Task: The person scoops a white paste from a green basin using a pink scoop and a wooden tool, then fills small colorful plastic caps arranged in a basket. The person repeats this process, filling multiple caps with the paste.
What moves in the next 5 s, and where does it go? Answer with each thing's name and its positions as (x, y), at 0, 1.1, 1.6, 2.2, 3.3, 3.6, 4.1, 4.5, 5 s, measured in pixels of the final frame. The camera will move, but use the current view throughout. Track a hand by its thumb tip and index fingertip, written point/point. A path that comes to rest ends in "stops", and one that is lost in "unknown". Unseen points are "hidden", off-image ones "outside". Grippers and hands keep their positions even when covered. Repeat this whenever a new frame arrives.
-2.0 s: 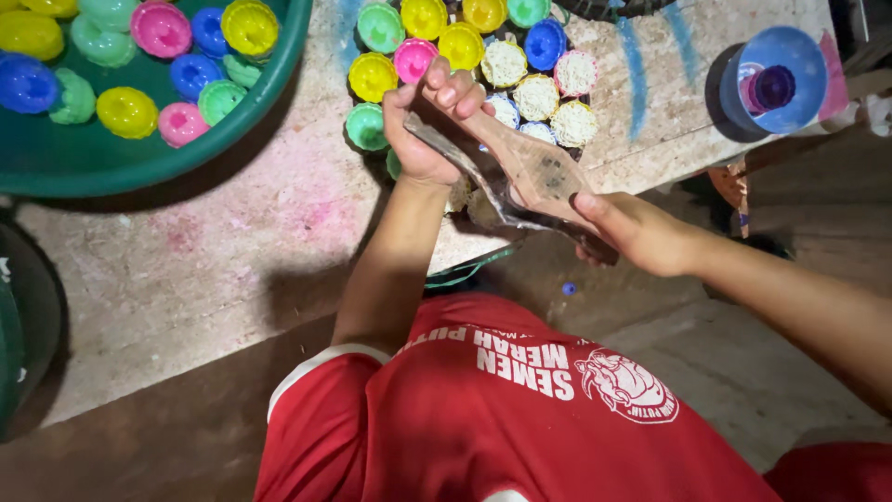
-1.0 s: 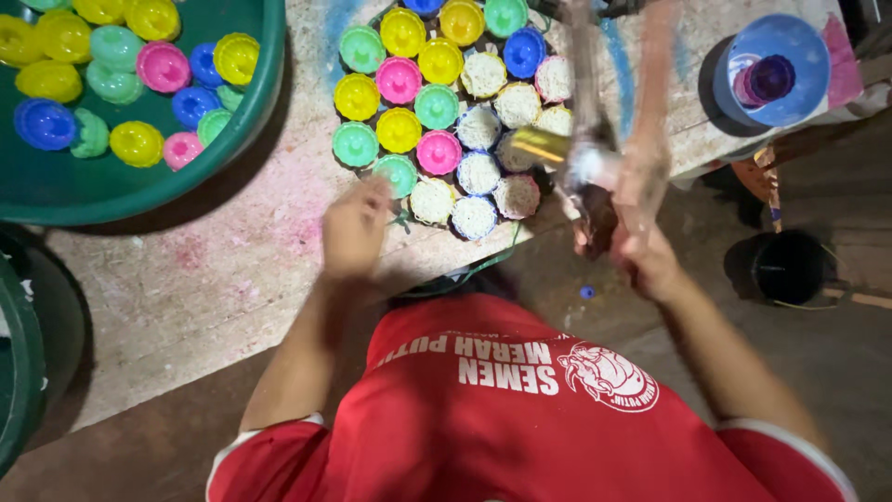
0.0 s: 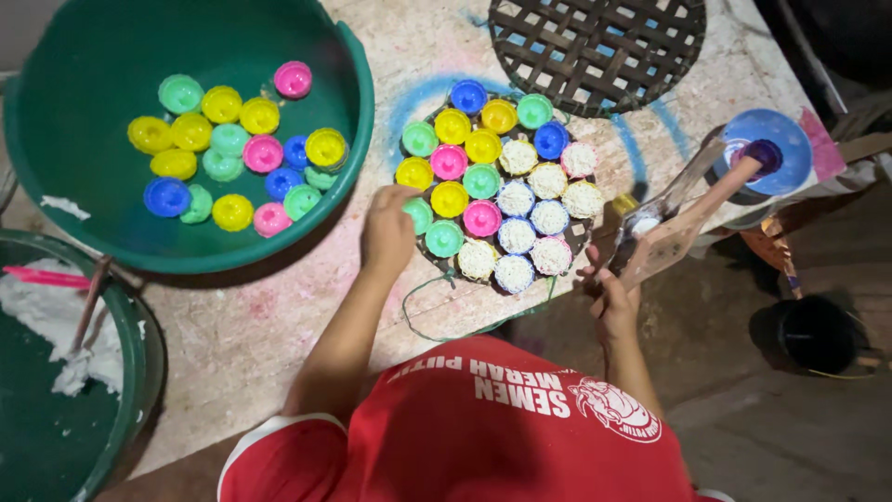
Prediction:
wooden dough press with brass cylinder: (655, 234) (637, 168) (543, 251) (543, 245) (533, 236) (538, 230) (554, 224) (590, 204) (611, 225)
round woven tray of colorful molds: (496, 187) (483, 225) (492, 226) stops
left hand: (402, 219)/(411, 197) (408, 292)/(419, 288) (394, 219)/(454, 183) (445, 178)/(465, 183) (455, 160)/(472, 167) (460, 153)/(477, 161) (479, 158)/(517, 174) (492, 252)/(504, 223) (507, 281)/(513, 274)
right hand: (604, 273)/(625, 242) (612, 221)/(613, 188) (611, 276)/(562, 289) (583, 262)/(593, 309) (573, 251)/(583, 289) (577, 243)/(588, 282) (592, 242)/(596, 278) (620, 234)/(608, 261) (650, 265)/(605, 272)

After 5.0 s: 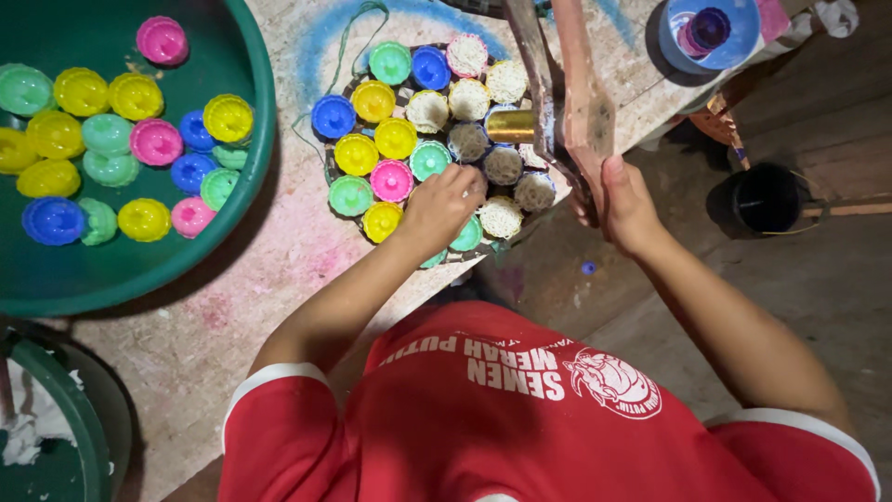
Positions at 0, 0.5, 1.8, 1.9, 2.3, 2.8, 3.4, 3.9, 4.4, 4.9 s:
wooden dough press with brass cylinder: (571, 123) (568, 153) (504, 202) (507, 192) (521, 178) (525, 161) outside outside outside outside
long wooden spatula: (4, 390) (4, 390) (4, 390) (4, 390) (4, 390) (4, 390) (4, 390) (4, 390) outside outside
left hand: (471, 209)/(476, 201) (468, 183)/(470, 170) (392, 128)/(420, 149) (396, 123)/(424, 143) (441, 156)/(468, 175) (433, 245)/(438, 208) outside outside outside outside
right hand: (619, 157)/(571, 177) (620, 174)/(582, 211) (545, 199)/(555, 227) (551, 193)/(561, 218) (570, 186)/(579, 218) (564, 195)/(559, 211) outside/(496, 487) outside outside outside

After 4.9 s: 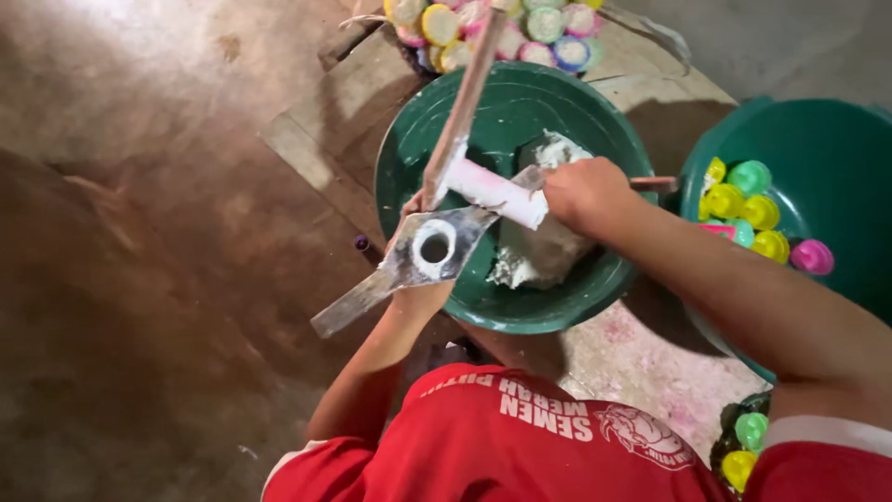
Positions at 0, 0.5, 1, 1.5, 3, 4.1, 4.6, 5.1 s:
wooden dough press with brass cylinder: (439, 216) (450, 215) (435, 188) (514, 213) (489, 197) (483, 183) (486, 163) (472, 157)
long wooden spatula: (613, 184) (600, 266) (628, 263) (622, 212) (756, 276) (715, 284) (562, 278) (555, 267)
left hand: (474, 231)/(456, 211) (481, 225)/(461, 203) (465, 200)/(440, 169) (534, 246)/(532, 207) (505, 228)/(512, 218) (508, 219)/(502, 167) (499, 193)/(490, 146) (499, 179)/(470, 120)
right hand: (555, 212)/(565, 208) (562, 262)/(555, 234) (618, 280)/(594, 270) (581, 258)/(578, 237) (706, 283)/(691, 260) (649, 284)/(644, 261) (568, 289)/(559, 255) (562, 278)/(553, 250)

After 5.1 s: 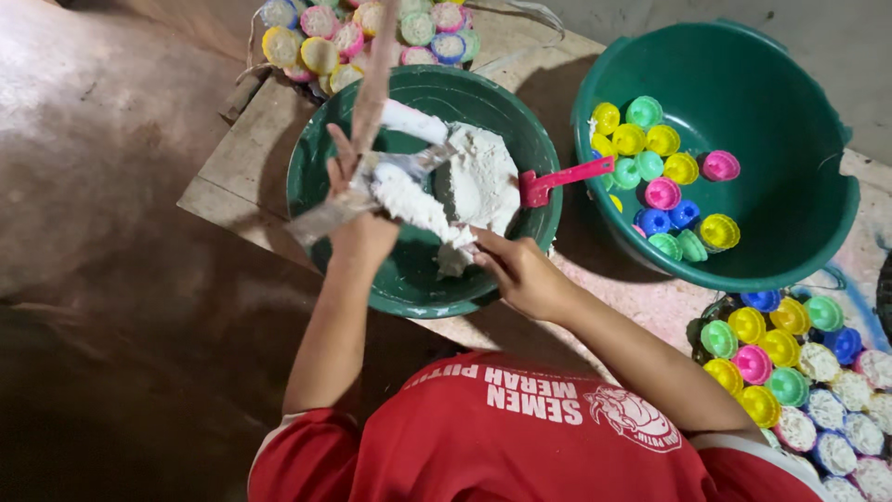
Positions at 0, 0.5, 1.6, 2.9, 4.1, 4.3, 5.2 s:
wooden dough press with brass cylinder: (374, 167) (518, 212) outside outside outside outside (838, 395)
long wooden spatula: (488, 251) hidden (664, 212) stops
left hand: (406, 181)/(361, 133) (487, 281)/(505, 274) outside (874, 326)/outside (832, 409)/(850, 380) (833, 299)/outside (778, 284)/(785, 299)
right hand: (485, 259)/(471, 234) (592, 204)/(608, 121) outside outside outside outside (890, 439)/(867, 493)

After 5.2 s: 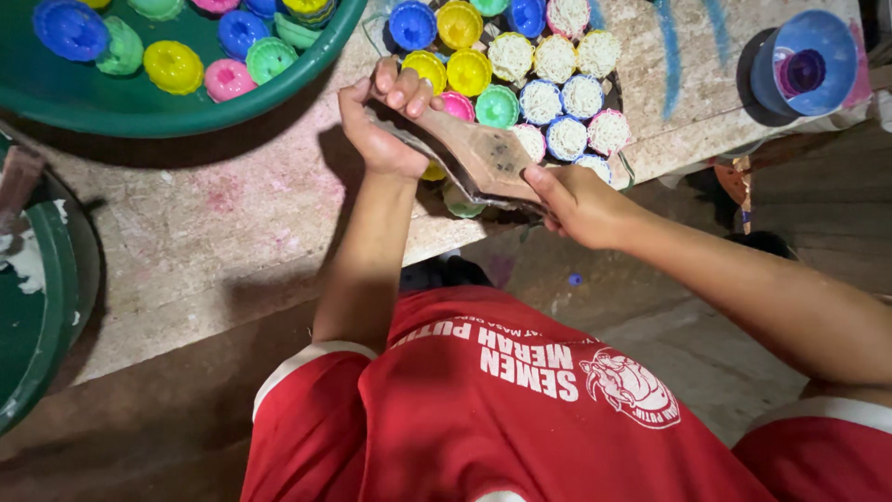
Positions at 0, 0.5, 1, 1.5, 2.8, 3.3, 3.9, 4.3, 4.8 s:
wooden dough press with brass cylinder: (484, 163) (494, 160) (496, 158) (502, 153) (498, 146) (526, 132) (576, 134) (625, 183) (682, 179)
left hand: (366, 84)/(384, 97) (381, 75)/(395, 87) (391, 65)/(404, 79) (410, 117)/(442, 131) (411, 47)/(420, 77) (453, 79)/(469, 95) (441, 175)/(456, 156) (468, 165)/(476, 154) (495, 141)/(490, 139)
right hand: (534, 173)/(549, 221) (540, 166)/(553, 212) (551, 160)/(564, 211) (557, 170)/(563, 211) (545, 157)/(550, 183) (572, 147)/(572, 187) (616, 179)/(574, 201) (654, 234)/(601, 234) (706, 228)/(650, 221)

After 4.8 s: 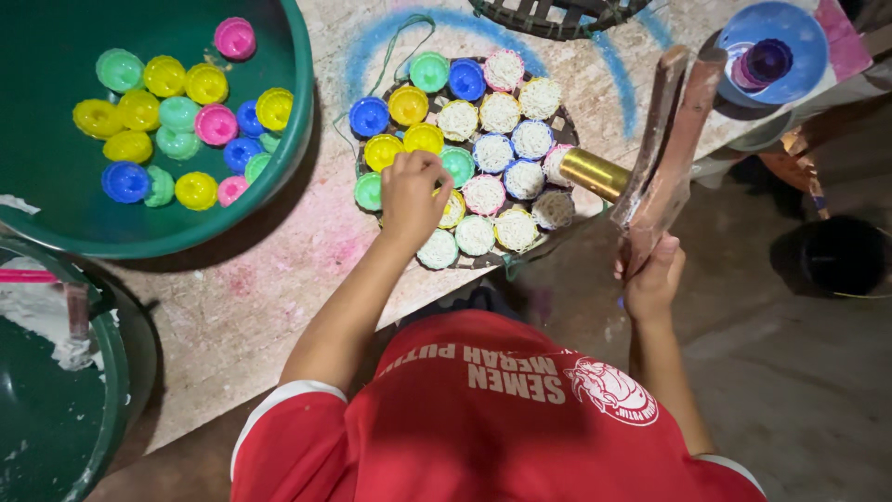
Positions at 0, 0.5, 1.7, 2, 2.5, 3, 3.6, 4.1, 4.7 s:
wooden dough press with brass cylinder: (648, 188) (638, 186) outside outside outside outside outside outside outside
long wooden spatula: (78, 315) (78, 315) (78, 315) (78, 315) (110, 373) (76, 444) (27, 453) (27, 407) (55, 357)
left hand: (449, 186)/(444, 184) (416, 216)/(427, 206) outside outside outside outside outside outside outside
right hand: (680, 238)/(628, 237) (667, 237)/(620, 227) outside outside (7, 501)/(11, 482) outside outside outside outside

